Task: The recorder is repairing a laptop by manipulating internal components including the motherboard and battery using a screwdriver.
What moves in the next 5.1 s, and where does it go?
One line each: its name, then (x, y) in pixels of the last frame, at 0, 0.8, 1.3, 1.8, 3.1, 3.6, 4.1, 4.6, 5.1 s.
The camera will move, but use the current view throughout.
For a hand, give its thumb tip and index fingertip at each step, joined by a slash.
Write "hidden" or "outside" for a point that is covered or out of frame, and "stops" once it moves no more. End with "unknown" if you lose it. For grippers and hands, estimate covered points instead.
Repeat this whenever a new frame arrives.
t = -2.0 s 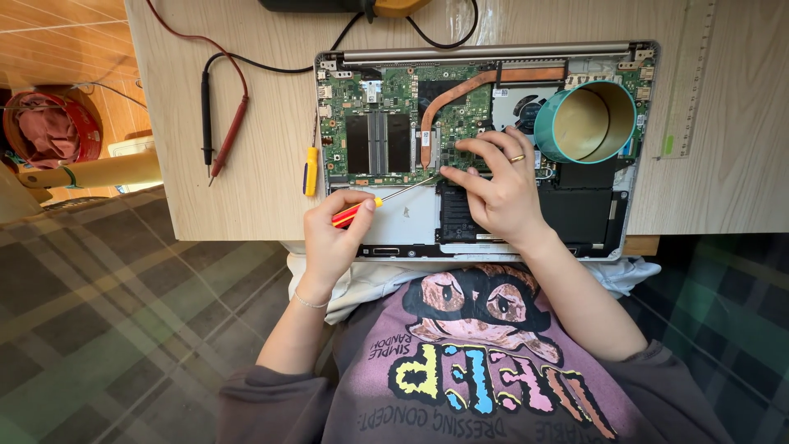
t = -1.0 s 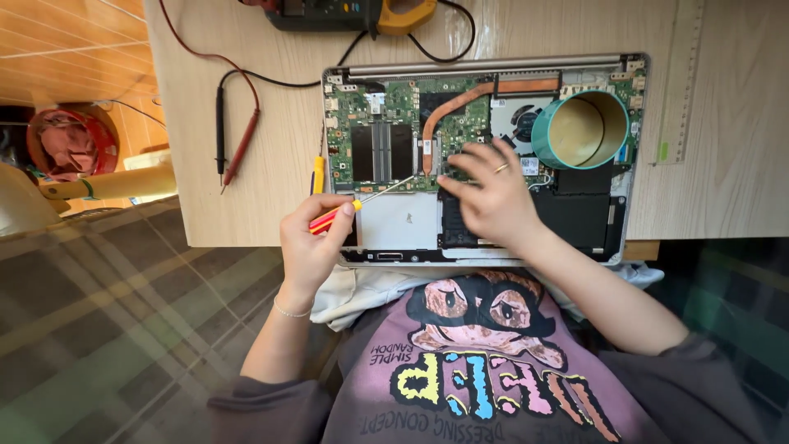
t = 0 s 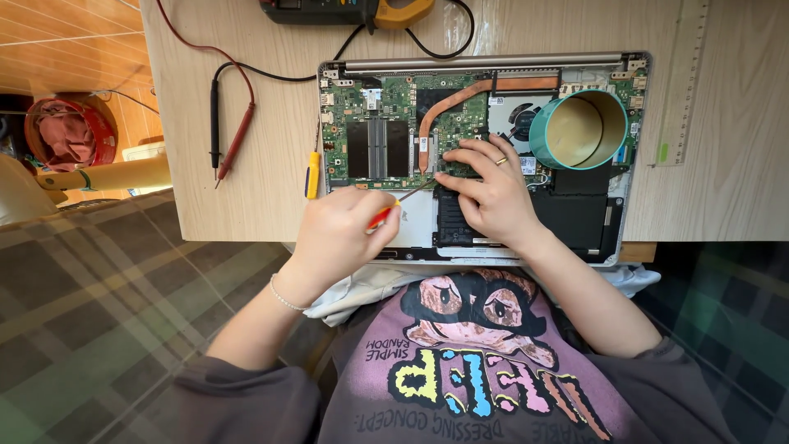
left hand: (396, 209)/(386, 208) (448, 211)/(445, 196) (461, 207)/(464, 187) (447, 205)/(444, 187) (441, 203)/(440, 184) (449, 214)/(456, 202) (447, 226)/(442, 216) (423, 197)/(423, 188) (434, 218)/(424, 214)
right hand: (463, 192)/(439, 180) (451, 194)/(445, 176) (447, 195)/(446, 169) (449, 193)/(446, 175) (454, 187)/(445, 175) (449, 193)/(447, 174) (447, 197)/(443, 181) (454, 189)/(445, 182) (442, 198)/(440, 179)

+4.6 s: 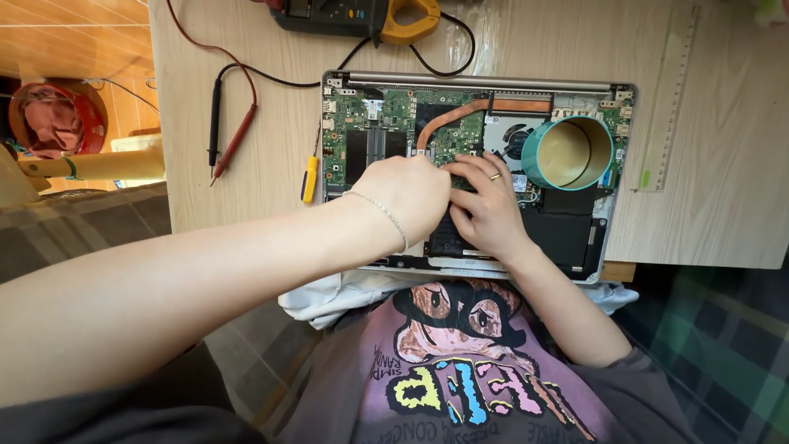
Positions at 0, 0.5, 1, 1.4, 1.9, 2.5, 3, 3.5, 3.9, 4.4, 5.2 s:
red and yellow screwdriver: hidden hidden (271, 168) (285, 155) stops
narrow green connector board: hidden hidden hidden hidden hidden hidden hidden hidden (405, 143) (377, 214) (348, 216)
left hand: (426, 208)/(425, 199) (433, 229)/(424, 225) (283, 173)/(275, 160) (344, 102)/(330, 79) outside outside outside outside (414, 112)/(419, 91) (373, 195)/(377, 181) (338, 189)/(345, 180)
right hand: (453, 202)/(446, 195) (441, 211)/(441, 192) (446, 208)/(437, 189) (442, 244)/(443, 212) (445, 253)/(445, 227) (451, 254)/(450, 228) (451, 254)/(451, 226) (450, 257)/(448, 229) (447, 258)/(446, 231) outside outside

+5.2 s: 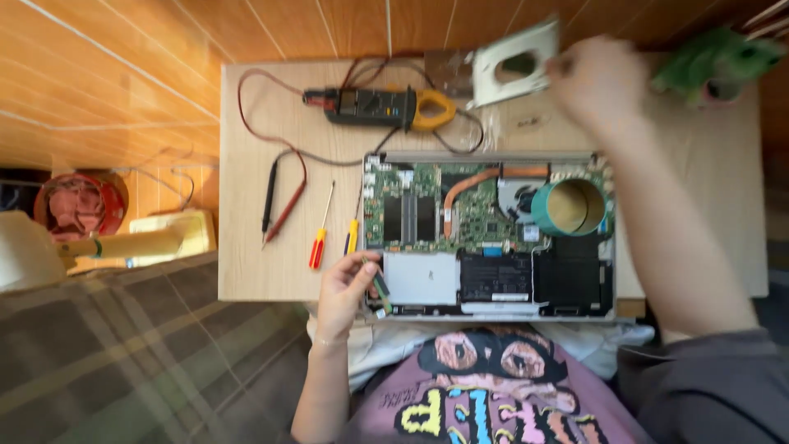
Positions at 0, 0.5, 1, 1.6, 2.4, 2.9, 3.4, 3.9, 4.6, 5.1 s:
narrow green connector board: (381, 291) (393, 303) (437, 290) (450, 289) (456, 313) (447, 290) (452, 288) stops
silver metal drive bracket: (515, 64) (425, 211) (419, 218) stops
left hand: (371, 267)/(376, 258) (383, 280)/(386, 268) (434, 274)/(433, 259) (448, 272)/(445, 260) (452, 325)/(448, 307) (443, 297)/(441, 289) (447, 287)/(442, 285) stops
right hand: (544, 70)/(558, 73) (457, 207)/(468, 219) (486, 291)/(487, 283) (458, 324)/(462, 312) (476, 299)/(466, 263) (482, 280)/(488, 251) (464, 309)/(469, 266) (457, 315)/(465, 263) (459, 319)/(463, 263) (458, 320)/(472, 258)

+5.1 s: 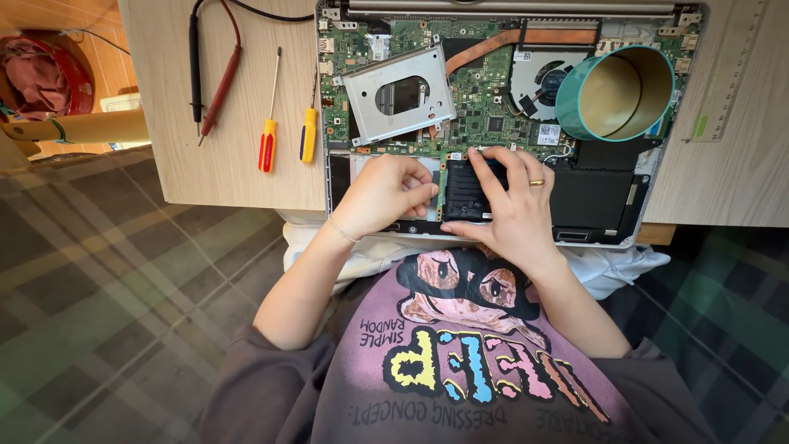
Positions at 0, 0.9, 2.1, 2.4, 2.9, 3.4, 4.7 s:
silver metal drive bracket: (399, 96) (399, 96) (399, 96) (408, 89) (413, 90) (390, 108) (416, 189)
left hand: (435, 189)/(431, 192) (438, 187)/(429, 192) (441, 186)/(429, 198) (396, 145)/(387, 130) (409, 134)/(395, 32) (349, 100)/(340, 52) (395, 222)/(411, 152)
right hand: (446, 230)/(471, 155) (439, 220)/(460, 157) (444, 213)/(460, 152) (447, 210)/(460, 155) (449, 213)/(464, 158) (449, 211)/(457, 159) (452, 221)/(454, 161)

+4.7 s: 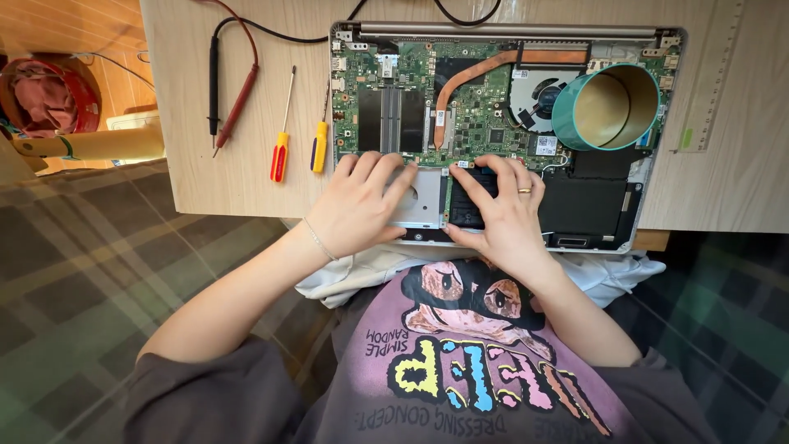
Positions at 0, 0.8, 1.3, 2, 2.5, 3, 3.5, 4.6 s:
red and yellow screwdriver: (284, 136) (284, 136) (284, 136) (284, 136) (284, 136) (281, 131) (284, 119) (496, 271)
silver metal drive bracket: (417, 199) (397, 197) (401, 196) stops
round teal tin: (607, 109) (607, 109) (607, 109) (607, 109) (607, 109) (607, 109) (599, 103) (560, 213)
left hand: (396, 231)/(412, 163) (368, 191)/(362, 163) (364, 198)/(356, 192) (365, 203)/(356, 191) (366, 207)/(355, 191) (317, 165)/(304, 158) (314, 146)/(298, 121) (496, 290)/(491, 266)
right hand: (450, 230)/(452, 173) (447, 229)/(455, 171) (448, 231)/(452, 172) (448, 229)/(451, 176) (448, 228)/(451, 176) (522, 193)/(553, 152) (554, 137)/(694, 62) (505, 235)/(679, 249)

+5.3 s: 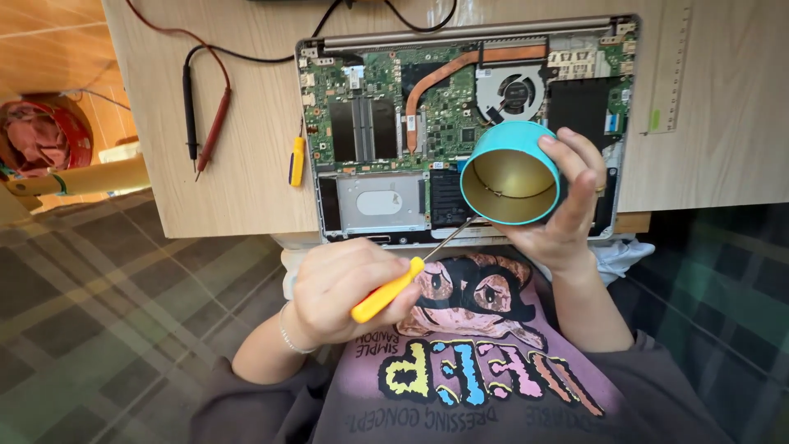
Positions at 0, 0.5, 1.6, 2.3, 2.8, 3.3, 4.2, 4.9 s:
red and yellow screwdriver: (414, 268) (431, 270) (351, 226) (362, 202) (345, 215) (355, 198) (343, 192) (354, 187)
round teal tin: (512, 174) (499, 197) (532, 101) stops
left hand: (420, 283)/(403, 264) (438, 286)/(425, 269) (338, 232)/(336, 222) (351, 204)/(350, 200) (328, 211)/(333, 210) (339, 193)/(344, 194) (324, 186)/(331, 187) (338, 178)/(345, 183)
right hand: (476, 199)/(588, 174) (463, 220)/(574, 226) (495, 156)/(589, 99) (437, 225)/(429, 211) (437, 226)/(416, 205) (425, 226)/(411, 198) (426, 216)/(427, 188) (437, 201)/(434, 188)

